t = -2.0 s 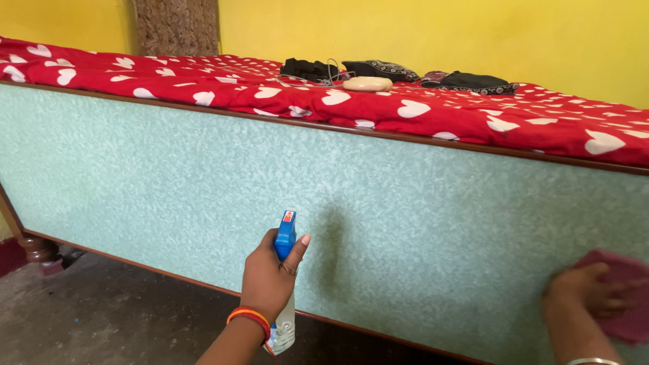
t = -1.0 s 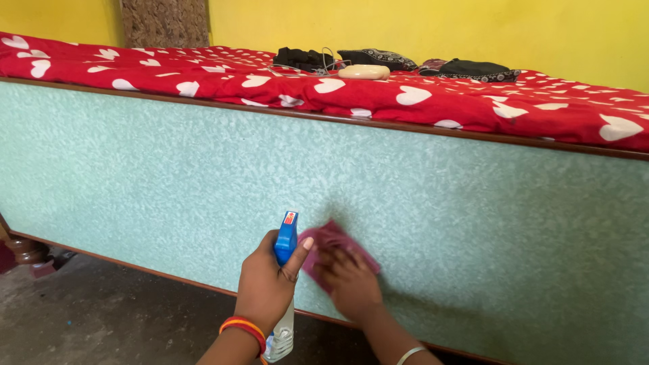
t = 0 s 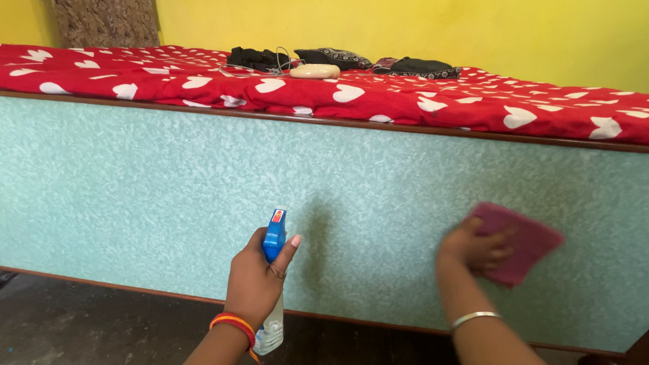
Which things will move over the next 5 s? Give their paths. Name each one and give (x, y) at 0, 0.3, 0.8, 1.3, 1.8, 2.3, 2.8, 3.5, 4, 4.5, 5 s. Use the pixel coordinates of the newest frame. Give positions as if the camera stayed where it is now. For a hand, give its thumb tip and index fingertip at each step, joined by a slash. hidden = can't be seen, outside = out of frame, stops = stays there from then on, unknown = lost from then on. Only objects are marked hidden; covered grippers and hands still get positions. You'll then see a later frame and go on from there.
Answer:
clear spray bottle with blue nozzle: (272, 283) (275, 283) (282, 286) (289, 291) (290, 289) (291, 287) (298, 278) (292, 275) (291, 279) (307, 281) (369, 281)
folded pink cloth: (513, 243) (391, 209) (376, 245) (506, 296) (414, 244) (337, 236) (497, 223) (413, 170) (328, 214) (514, 186) (482, 291)
left hand: (299, 238)/(280, 249) (301, 239)/(283, 247) (308, 242)/(291, 253) (317, 247)/(300, 253) (316, 246)/(297, 256) (316, 247)/(299, 249) (322, 234)/(306, 236) (312, 230)/(298, 233) (316, 238)/(295, 239) (331, 239)/(313, 247) (397, 241)/(388, 248)
right hand: (475, 218)/(520, 229) (354, 227)/(375, 199) (363, 270)/(361, 244) (473, 299)/(517, 280) (396, 271)/(394, 237) (338, 263)/(320, 234) (455, 234)/(505, 214) (380, 202)/(398, 153) (327, 244)/(309, 220) (465, 194)/(518, 170) (508, 261)/(535, 291)

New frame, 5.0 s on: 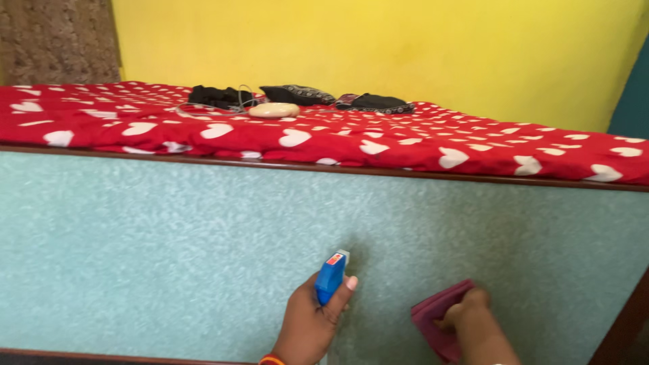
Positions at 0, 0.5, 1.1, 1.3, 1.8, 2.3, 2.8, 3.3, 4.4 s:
clear spray bottle with blue nozzle: (328, 324) (428, 274) (435, 263) (423, 261) (369, 260) (278, 296) (255, 320) (261, 327) (287, 344)
folded pink cloth: (444, 318) (522, 258) (522, 246) (522, 247) (508, 253) (425, 206) (273, 260) (464, 249) (304, 284)
left hand: (353, 282)/(346, 287) (457, 217)/(443, 238) (469, 208)/(449, 235) (455, 207)/(435, 233) (391, 205)/(373, 235) (292, 248)/(279, 256) (272, 294)/(259, 308) (279, 301)/(263, 313) (302, 295)/(290, 314)
right hand: (464, 287)/(490, 314) (480, 261)/(526, 239) (487, 263)/(520, 228) (487, 263)/(522, 229) (470, 265)/(505, 233) (386, 226)/(410, 186) (279, 292)/(259, 274) (441, 266)/(456, 239) (307, 313)/(297, 294)

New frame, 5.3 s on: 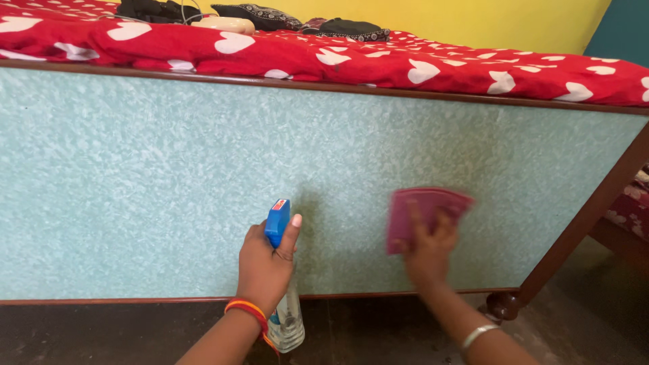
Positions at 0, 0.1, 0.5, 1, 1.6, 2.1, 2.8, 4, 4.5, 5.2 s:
clear spray bottle with blue nozzle: (283, 278) (282, 281) (269, 283) (265, 279) (277, 271) (269, 280) (217, 281) (201, 289) (219, 293) (231, 284)
folded pink cloth: (426, 219) (376, 222) (313, 240) (470, 235) (326, 268) (430, 290) (330, 300) (339, 288) (481, 278) (292, 254)
left hand: (298, 219)/(288, 245) (298, 223)/(288, 247) (286, 228)/(273, 249) (283, 223)/(271, 244) (293, 217)/(281, 239) (287, 230)/(271, 248) (235, 227)/(217, 245) (226, 232)/(207, 257) (239, 238)/(222, 256) (252, 232)/(232, 252)
right hand: (397, 241)/(412, 205) (358, 246)/(357, 215) (310, 266)/(295, 247) (445, 247)/(491, 224) (315, 258)/(320, 260) (420, 274)/(418, 271) (304, 297)/(335, 288) (308, 290)/(334, 273) (465, 273)/(478, 267) (263, 298)/(270, 251)

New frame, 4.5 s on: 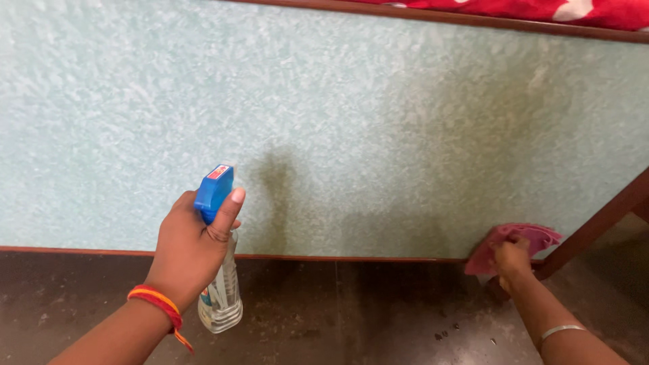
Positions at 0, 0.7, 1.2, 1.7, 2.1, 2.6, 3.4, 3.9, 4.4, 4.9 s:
clear spray bottle with blue nozzle: (219, 251) (233, 243) (231, 238) (248, 242) (246, 245) (237, 245) (266, 251) (254, 248) (240, 248) (270, 245)
folded pink cloth: (510, 248) (304, 212) (327, 196) (526, 239) (492, 207) (302, 206) (486, 258) (497, 144) (282, 206) (492, 89)
left hand: (241, 193)/(224, 212) (256, 186)/(235, 207) (252, 181)/(238, 205) (270, 189)/(254, 208) (268, 191)/(252, 212) (261, 188)/(242, 208) (289, 202)/(271, 224) (278, 196)/(260, 212) (267, 195)/(243, 212) (295, 195)/(273, 211)
right hand: (493, 242)/(507, 236) (272, 256)/(280, 208) (320, 229)/(322, 199) (507, 235)/(528, 223) (434, 203)/(484, 197) (305, 248)/(283, 220) (476, 238)/(475, 233) (427, 156)/(480, 133) (268, 240)/(260, 222) (441, 115)/(468, 88)

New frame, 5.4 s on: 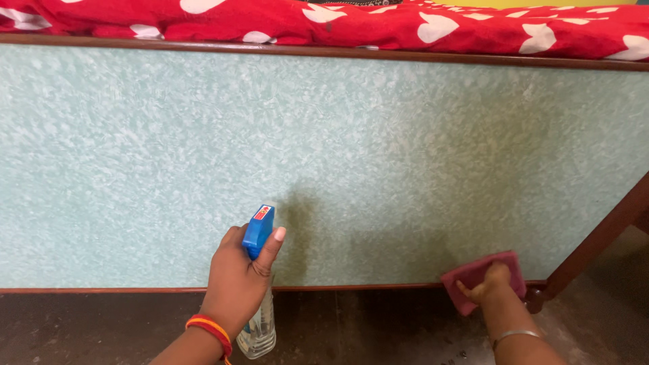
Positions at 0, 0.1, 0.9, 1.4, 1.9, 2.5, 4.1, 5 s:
clear spray bottle with blue nozzle: (259, 284) (257, 283) (190, 277) (52, 293) outside outside outside outside
folded pink cloth: (485, 281) (483, 280) (485, 97) (166, 109) (158, 160) (341, 67) (392, 117) (76, 245)
left hand: (282, 232)/(261, 252) (280, 231)/(259, 252) (211, 215)/(196, 240) (60, 213)/(59, 235) outside outside outside (18, 257)/(1, 292)
right hand: (496, 259)/(485, 262) (498, 257)/(489, 260) (423, 114)/(466, 78) (164, 171)/(139, 140) (157, 206)/(147, 187) (294, 104)/(305, 53) (366, 132)/(393, 95) (96, 271)/(64, 256)

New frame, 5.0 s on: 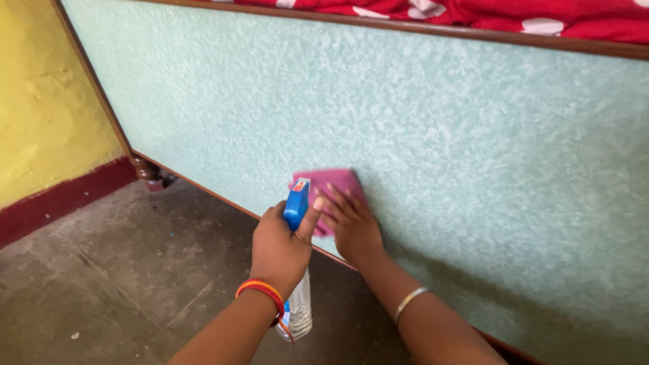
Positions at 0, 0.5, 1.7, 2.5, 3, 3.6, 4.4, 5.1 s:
clear spray bottle with blue nozzle: (297, 261) (311, 256) (264, 264) (301, 251) (321, 238) (298, 244) (306, 257) (374, 259)
folded pink cloth: (328, 200) (432, 260) (321, 237) (401, 195) (438, 157) (503, 91) (438, 144) outside
left hand: (322, 203)/(301, 223) (335, 194)/(315, 221) (290, 206)/(269, 230) (323, 188)/(304, 214) (335, 166)/(325, 198) (316, 178)/(301, 204) (332, 193)/(314, 212) (401, 185)/(379, 210)
right hand: (334, 226)/(318, 206) (442, 300)/(418, 264) (324, 261)/(311, 242) (398, 224)/(380, 194) unknown

